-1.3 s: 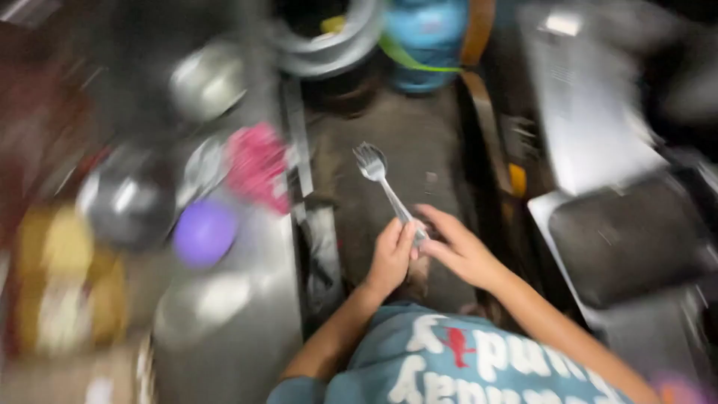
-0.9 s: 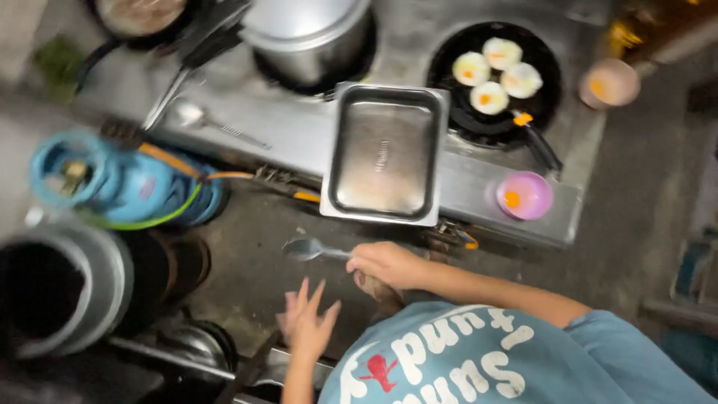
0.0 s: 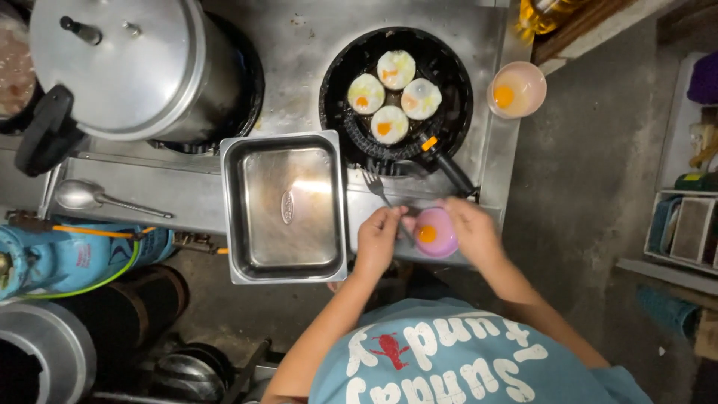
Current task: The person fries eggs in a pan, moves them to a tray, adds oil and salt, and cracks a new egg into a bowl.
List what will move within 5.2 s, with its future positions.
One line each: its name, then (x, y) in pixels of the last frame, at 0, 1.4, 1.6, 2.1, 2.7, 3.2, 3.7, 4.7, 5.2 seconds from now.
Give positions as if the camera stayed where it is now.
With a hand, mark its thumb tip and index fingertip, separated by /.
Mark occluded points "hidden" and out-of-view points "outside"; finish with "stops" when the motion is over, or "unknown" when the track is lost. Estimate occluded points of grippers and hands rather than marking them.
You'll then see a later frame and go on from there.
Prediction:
metal fork: (384, 199) (385, 118) (385, 119) (383, 118) (392, 111) (401, 109) (397, 109) (400, 102) (396, 109)
metal tablespoon: hidden (444, 86) (442, 88) (425, 85) (427, 85) (424, 79) (427, 77) (429, 73) (432, 78)
left hand: (397, 207)/(406, 211) (387, 146)/(381, 136) (386, 146)/(380, 135) (387, 145)/(378, 134) (395, 140)/(389, 127) (404, 136)/(398, 124) (400, 139)/(395, 120) (396, 138)/(396, 115) (392, 142)/(395, 129)
right hand: (447, 207)/(444, 201) (466, 103)/(462, 93) (464, 103)/(460, 93) (455, 90)/(440, 84) (455, 79)/(441, 82) (459, 72)/(448, 75) (458, 74)/(450, 67) (467, 54)/(444, 58) (474, 52)/(456, 58)

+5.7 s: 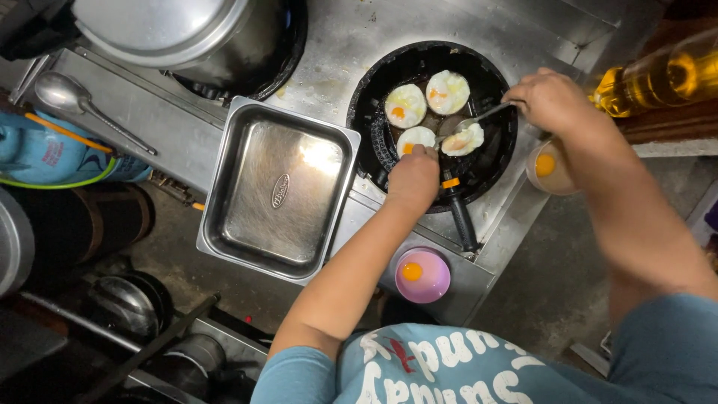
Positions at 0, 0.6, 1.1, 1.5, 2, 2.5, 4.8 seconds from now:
metal fork: (438, 143) (413, 148) (390, 162) (262, 205) (243, 186) (255, 206) (316, 251)
metal tablespoon: (485, 116) (491, 119) (499, 112) (357, 129) (279, 131) (382, 210) (299, 275)
bottle of yellow cooking oil: (664, 79) (664, 79) (664, 79) (664, 79) (664, 79) (664, 79) (672, 49)
round fried egg with pale yolk: (462, 139) (461, 135) (461, 125) (316, 137) (257, 142) stops
left hand: (421, 173)/(427, 161) (397, 185)/(402, 161) (377, 201)/(382, 183) (262, 235)/(266, 223) (236, 214)/(239, 200) (234, 231)/(246, 227) (315, 277)/(333, 282)
right hand: (517, 102)/(501, 102) (509, 111)/(504, 116) (520, 104)/(523, 104) (373, 125)/(377, 123) (302, 145)/(303, 138) (391, 244)/(391, 235) outside

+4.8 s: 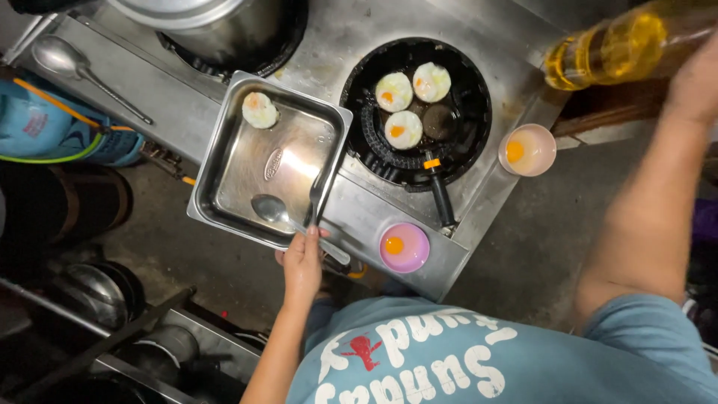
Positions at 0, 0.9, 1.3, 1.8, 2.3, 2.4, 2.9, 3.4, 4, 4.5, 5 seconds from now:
metal fork: (313, 204) (293, 206) (295, 209) (295, 216) (295, 216) (296, 215) (296, 216) (300, 222) (309, 217) (323, 207) (335, 187)
metal tablespoon: (296, 226) (273, 233) (274, 237) (275, 244) (277, 244) (277, 243) (278, 244) (282, 243) (290, 238) (300, 232) (309, 213)
bottle of yellow cooking oil: (623, 48) (485, 203) (485, 206) (484, 202) (487, 200) (488, 200) (492, 199) (488, 192) (606, 83) (632, 62) (619, 68)
left hand: (312, 227)/(327, 235) (290, 235)/(307, 241) (290, 238)/(307, 245) (290, 245)/(308, 253) (292, 245)/(309, 252) (293, 245)/(309, 252) (293, 246)/(310, 253) (298, 246)/(315, 253) (306, 243)/(322, 250) (317, 238)/(331, 247) (326, 220)/(341, 228)
right hand: (707, 3)/(700, 7) (456, 150)/(463, 155) (454, 153)/(466, 158) (447, 148)/(463, 150) (445, 151)/(463, 154) (444, 151)/(463, 153) (446, 149)/(466, 148) (450, 138)/(470, 139) outside/(685, 7) outside outside

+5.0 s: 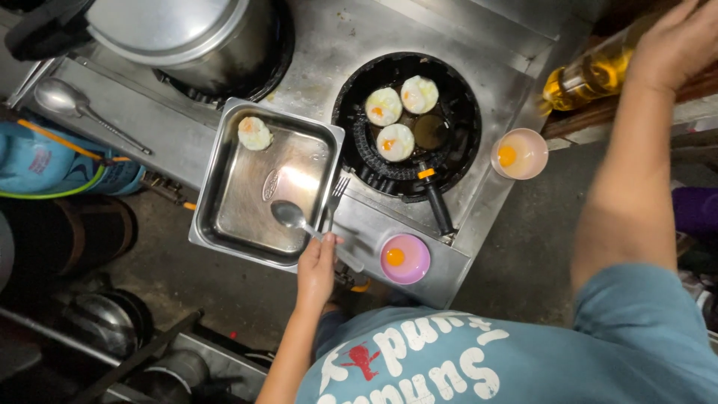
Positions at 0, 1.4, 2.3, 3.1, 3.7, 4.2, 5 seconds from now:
metal fork: (334, 203) (368, 164) (360, 165) (357, 167) (357, 171) (374, 139) (379, 131)
metal tablespoon: (311, 230) (447, 84) (445, 87) (442, 78) (433, 76) stops
left hand: (328, 236)/(343, 243) (365, 189)/(372, 190) (356, 190)/(366, 192) (353, 193)/(363, 195) (353, 196)/(361, 197) (367, 170)/(366, 149) (371, 169)/(373, 143)
right hand: outside/(697, 10) (467, 96)/(472, 102) (475, 101)/(473, 94) (469, 90)/(470, 85) (458, 86)/(452, 76) (466, 52)/(448, 50) (429, 54)/(439, 54)

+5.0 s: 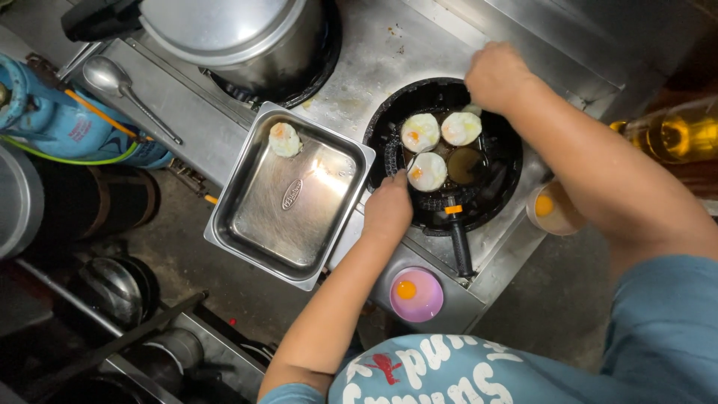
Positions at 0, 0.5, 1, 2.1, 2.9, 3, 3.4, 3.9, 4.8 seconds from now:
metal fork: (411, 160) (403, 184) (377, 207) (301, 198) (359, 180) (365, 173) (368, 168) (367, 169) (366, 180)
metal tablespoon: (473, 109) (499, 123) (501, 131) (355, 160) (465, 133) (453, 129) (444, 128) (439, 135) (451, 148)
round fried egg: (461, 128) (462, 126) (465, 123) (313, 156) stops
left hand: (396, 198)/(403, 171) (388, 216)/(390, 198) (361, 239)/(365, 224) (298, 219)/(303, 210) (346, 209)/(351, 199) (356, 203)/(359, 191) (357, 199)/(361, 188) (356, 202)/(358, 190) (354, 210)/(359, 199)
right hand: (477, 87)/(488, 89) (530, 116)/(527, 116) (526, 130)/(531, 129) (373, 158)/(384, 155) (488, 161)/(489, 154) (475, 155)/(477, 149) (473, 157)/(472, 146) (457, 154)/(451, 133) (472, 154)/(473, 154)

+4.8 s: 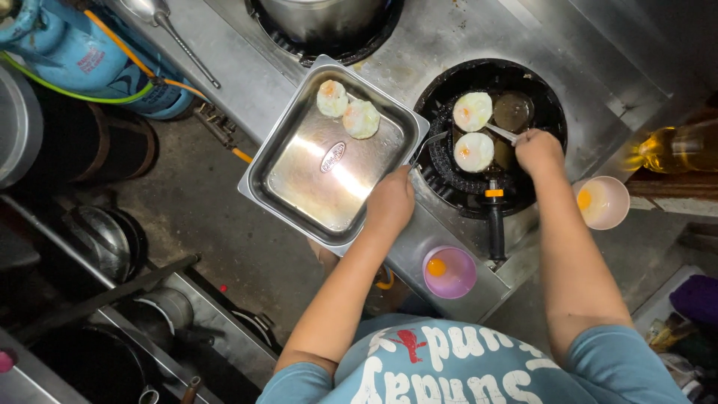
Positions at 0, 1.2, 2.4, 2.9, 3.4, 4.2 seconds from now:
metal fork: (422, 149) (353, 169) (367, 190) (428, 184) (441, 156) (441, 155)
metal tablespoon: (499, 131) (442, 149) (509, 210) (519, 154) (501, 149) (493, 139)
round fried egg: (472, 111) (415, 121) (384, 135) stops
left hand: (407, 178)/(409, 169) (348, 194)/(346, 183) (353, 209)/(362, 214) (420, 205)/(419, 201) (430, 187)/(430, 176) (425, 188)/(430, 176)
right hand: (522, 140)/(519, 141) (464, 161)/(463, 164) (516, 248)/(509, 244) (543, 182)/(542, 175) (528, 167)/(525, 156) (514, 136)/(515, 135)

